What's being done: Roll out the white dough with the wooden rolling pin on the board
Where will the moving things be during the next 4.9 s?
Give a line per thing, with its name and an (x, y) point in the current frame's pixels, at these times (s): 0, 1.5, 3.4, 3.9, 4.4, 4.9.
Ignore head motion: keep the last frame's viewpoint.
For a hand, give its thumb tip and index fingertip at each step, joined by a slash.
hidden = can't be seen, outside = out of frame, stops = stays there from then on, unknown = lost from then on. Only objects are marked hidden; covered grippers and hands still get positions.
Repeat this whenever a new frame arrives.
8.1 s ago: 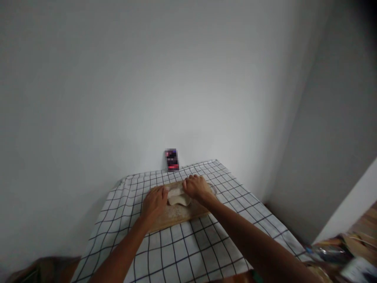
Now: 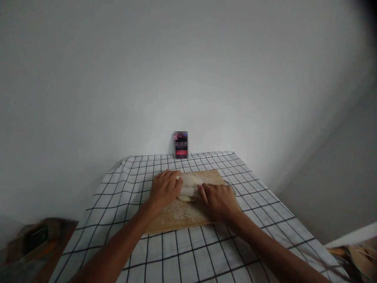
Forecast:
wooden rolling pin: (188, 192) (187, 187) (186, 179) (190, 184) (184, 177) (185, 178)
right hand: (198, 187)/(204, 195) (196, 174)/(199, 176) (191, 166)/(193, 169) (196, 170)/(196, 174) (193, 159)/(194, 162) (193, 164)/(195, 166)

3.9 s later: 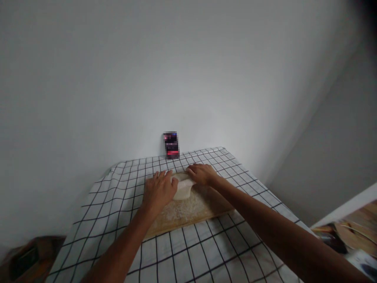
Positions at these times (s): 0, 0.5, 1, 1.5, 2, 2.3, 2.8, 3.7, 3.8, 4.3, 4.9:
wooden rolling pin: (183, 184) (177, 178) (178, 179) (179, 182) (180, 182) (182, 183) stops
left hand: (173, 180)/(172, 173) (165, 165)/(163, 171) (166, 169)/(166, 166) (169, 175)/(167, 170) (171, 176)/(169, 172) (172, 179)/(169, 174) (174, 180)/(169, 178) (176, 179)/(170, 174) stops
right hand: (188, 170)/(188, 173) (184, 159)/(186, 162) (185, 163)/(187, 166) (187, 167)/(189, 171) (189, 168)/(190, 172) (192, 172)/(193, 175) stops

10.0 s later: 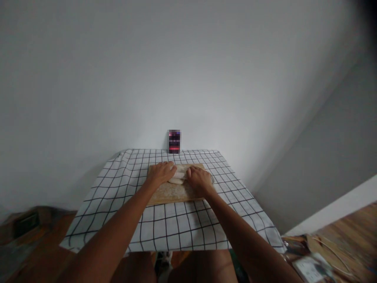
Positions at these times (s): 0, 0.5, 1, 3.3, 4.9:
wooden rolling pin: (180, 175) (179, 173) (177, 171) (178, 172) (176, 168)
left hand: (175, 167)/(173, 166) (171, 167)/(169, 168) (170, 163)/(169, 162) (171, 163)/(170, 160) (169, 157)/(166, 155)
right hand: (189, 169)/(190, 173) (183, 162)/(185, 167) (183, 160)/(185, 163) (186, 162)/(187, 165) (185, 158)/(186, 162)

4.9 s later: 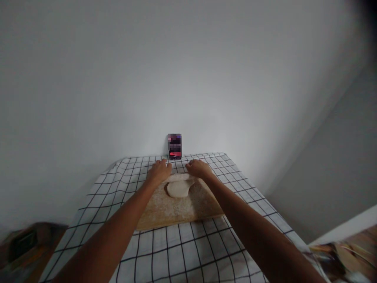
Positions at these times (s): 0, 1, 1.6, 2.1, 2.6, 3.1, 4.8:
wooden rolling pin: (179, 177) (181, 186) (182, 195) (183, 196) (183, 192) (181, 181) (183, 181)
left hand: (169, 165)/(167, 162) (176, 177)/(173, 167) (172, 185)/(173, 175) (173, 187)/(174, 178) (174, 184)/(174, 177) (174, 172)/(172, 173) unknown
right hand: (188, 165)/(190, 168) (194, 179)/(193, 180) (191, 189)/(192, 190) (192, 191)/(191, 186) (192, 185)/(190, 184) (190, 167)/(190, 171) (189, 168)/(191, 174)

